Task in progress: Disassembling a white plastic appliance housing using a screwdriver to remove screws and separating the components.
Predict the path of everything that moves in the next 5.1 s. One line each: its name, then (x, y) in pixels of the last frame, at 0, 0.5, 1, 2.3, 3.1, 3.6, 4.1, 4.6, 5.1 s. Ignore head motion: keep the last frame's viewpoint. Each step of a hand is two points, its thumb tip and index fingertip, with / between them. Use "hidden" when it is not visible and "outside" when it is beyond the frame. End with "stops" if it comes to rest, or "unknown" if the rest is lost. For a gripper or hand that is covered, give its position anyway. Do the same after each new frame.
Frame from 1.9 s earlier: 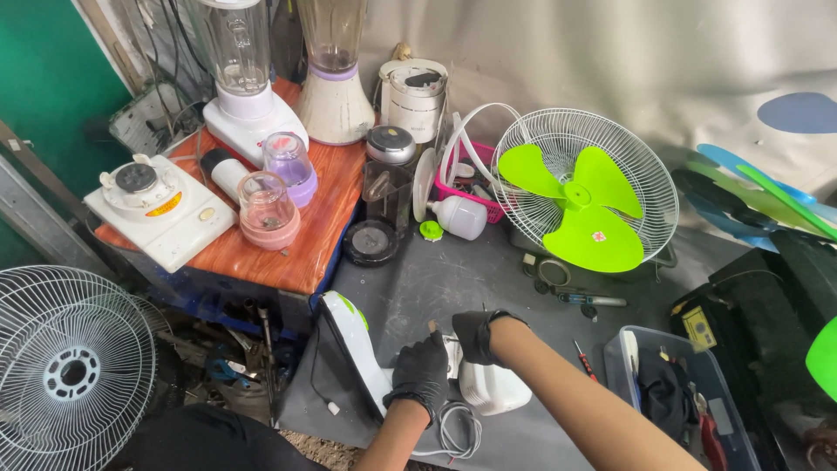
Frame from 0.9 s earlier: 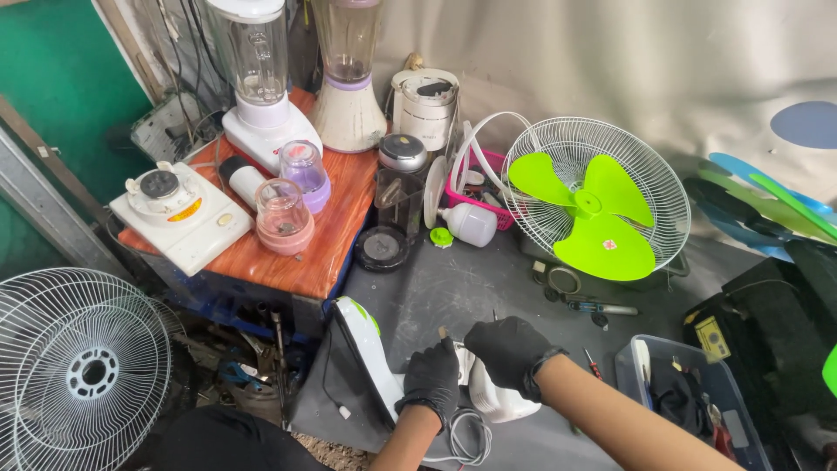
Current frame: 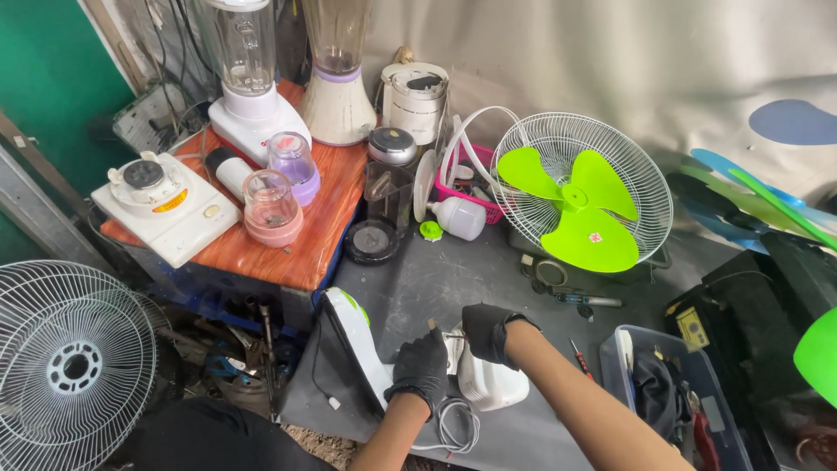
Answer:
left hand: (434, 355)/(431, 324) (436, 355)/(434, 330) (434, 355)/(435, 338) (434, 359)/(430, 323) (433, 356)/(434, 335) (433, 352)/(434, 337) (432, 351)/(434, 340) stops
right hand: (475, 344)/(485, 344) (472, 339)/(493, 343) (464, 359)/(472, 353) (493, 371)/(474, 360) (467, 347)/(481, 349) (487, 347)/(474, 350) (474, 356)/(466, 358) (468, 368)/(463, 371) (468, 355)/(467, 357)

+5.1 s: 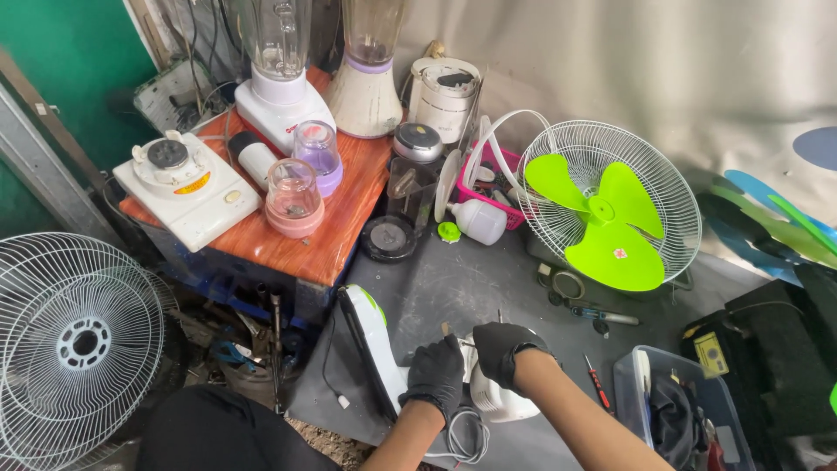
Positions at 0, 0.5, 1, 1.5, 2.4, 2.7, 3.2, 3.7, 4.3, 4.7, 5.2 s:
white and green fan body with motor housing: (402, 378) (401, 377) (402, 376) (403, 379) (404, 377) (405, 376) (404, 378) (401, 378) (403, 377) (400, 376) (425, 347)
red-handled screwdriver: (471, 344) (475, 345) (478, 343) (487, 351) (482, 346) (483, 346) (483, 351) (542, 336) (549, 373) (547, 375) hidden
left hand: (448, 353)/(449, 349) (449, 352)/(449, 344) (448, 353)/(450, 346) (447, 350)/(450, 349) (451, 351)/(452, 348) (450, 350)/(451, 347) (448, 350)/(452, 348) (454, 366)/(458, 329) (451, 375)/(457, 327) (447, 368)/(455, 324) (479, 344)/(500, 321)
right hand: (487, 362)/(486, 364) (493, 357)/(494, 356) (505, 356)/(508, 353) (504, 360)/(495, 362) (504, 357)/(502, 355) (499, 357)/(505, 352) (502, 368)/(499, 370) (535, 346)/(532, 346) (539, 373)/(530, 377) (534, 384)/(534, 370) (516, 405)/(543, 357)

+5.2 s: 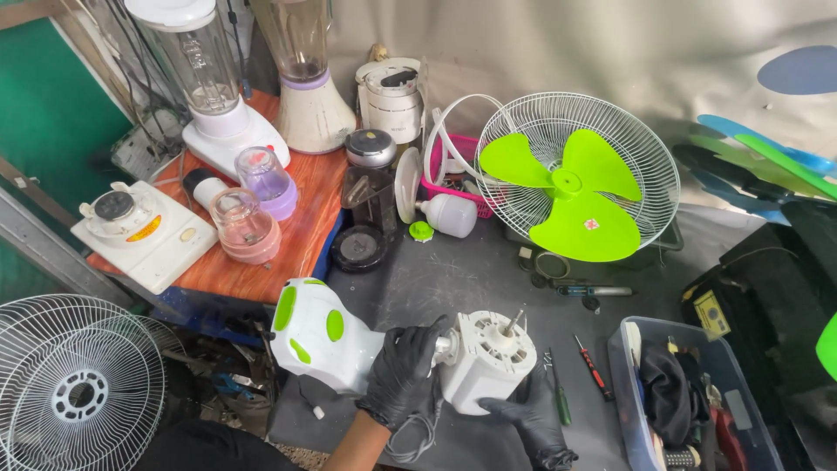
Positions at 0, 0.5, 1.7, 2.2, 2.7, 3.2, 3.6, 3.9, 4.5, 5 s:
white and green fan body with motor housing: (377, 355) (378, 355) (373, 367) (372, 374) (370, 370) (371, 363) (363, 377) (360, 383) (378, 378) (372, 376)
red-handled screwdriver: hidden hidden (518, 339) (521, 339) (529, 348) (537, 348) (535, 350) (533, 349) (544, 352) (541, 352)
left hand: (430, 344)/(447, 317) (424, 350)/(449, 325) (444, 375)/(445, 342) (434, 387)/(447, 346) (439, 379)/(427, 355) (425, 356)/(431, 345) (432, 407)/(411, 358) (424, 402)/(408, 368) (431, 393)/(430, 362) (428, 390)/(427, 364)
right hand: (478, 402)/(508, 347) (468, 398)/(506, 347) (489, 403)/(510, 349) (535, 374)/(518, 346) (516, 367)/(519, 341) (520, 361)/(525, 340) (518, 364)/(524, 338) (517, 364)/(523, 338) (525, 363)/(531, 344) (527, 362)/(531, 343)

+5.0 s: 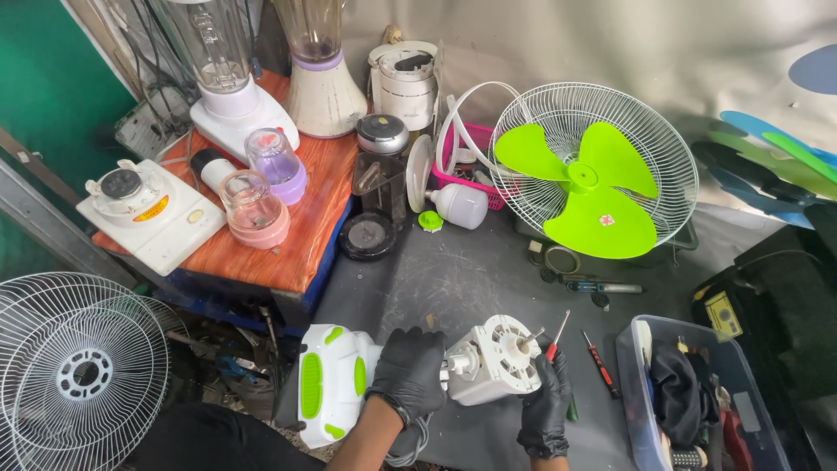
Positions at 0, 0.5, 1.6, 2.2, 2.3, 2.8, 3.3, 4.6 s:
white and green fan body with motor housing: (382, 366) (389, 333) (400, 298) (404, 304) (405, 305) (405, 304) (404, 304) (391, 303)
red-handled screwdriver: (553, 348) (561, 351) (526, 350) (519, 364) (517, 365) (512, 365) (516, 363) (500, 381)
left hand: (438, 382)/(437, 356) (427, 351)/(444, 324) (448, 367)/(446, 284) (471, 368)/(468, 284) (473, 367)/(470, 285) (474, 364)/(469, 287) (473, 363)/(468, 287) (438, 354)/(434, 309)
right hand: (538, 357)/(543, 338) (524, 366)/(548, 339) (494, 359)/(512, 338) (502, 372)/(502, 382) (496, 373)/(499, 385) (485, 377)/(491, 386) (499, 368)/(499, 384) (502, 343)/(506, 333)

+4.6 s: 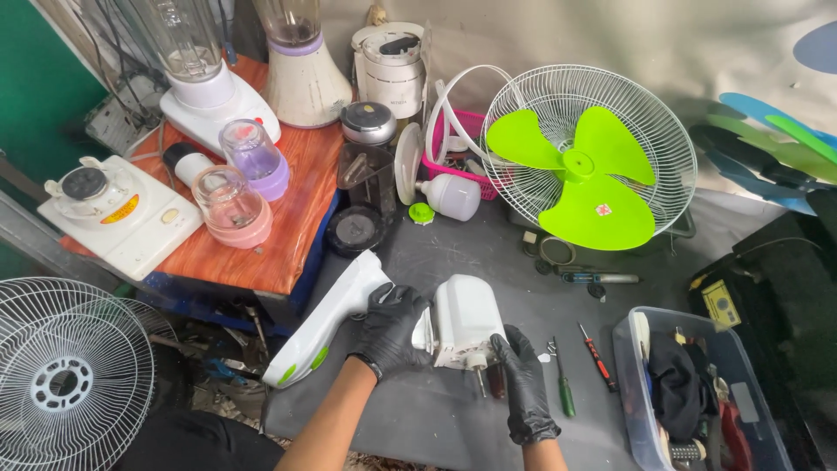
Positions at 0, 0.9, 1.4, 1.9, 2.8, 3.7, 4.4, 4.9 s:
white and green fan body with motor housing: (382, 301) (386, 306) (390, 304) (401, 304) (402, 321) (398, 329) stops
left hand: (433, 353)/(427, 307) (410, 316)/(417, 324) (427, 318)/(421, 313) (436, 332)/(416, 308) (433, 352)/(428, 325) (434, 355)/(423, 317) (424, 361)/(408, 317) (429, 355)/(418, 319)
right hand: (499, 339)/(502, 328) (489, 335)/(485, 329) (488, 338)/(488, 330) (496, 367)/(501, 327) (470, 377)/(497, 325) (470, 380)/(501, 327) (467, 377)/(507, 323) (476, 376)/(504, 324)

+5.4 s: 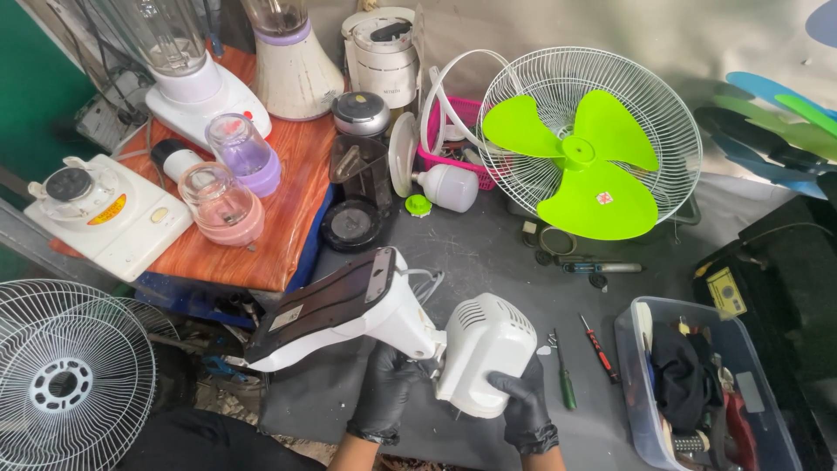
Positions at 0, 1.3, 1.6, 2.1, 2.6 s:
white and green fan body with motor housing: (405, 328) (404, 311) (400, 304) (389, 303) (383, 292)
left hand: (438, 368)/(434, 345) (439, 342)/(427, 323) (435, 324)/(422, 312) (418, 315)/(412, 328) (404, 314)/(384, 349)
right hand: (492, 379)/(497, 332) (501, 345)/(495, 324) (501, 349)/(503, 309) (485, 346)/(502, 311) (482, 339)/(487, 333)

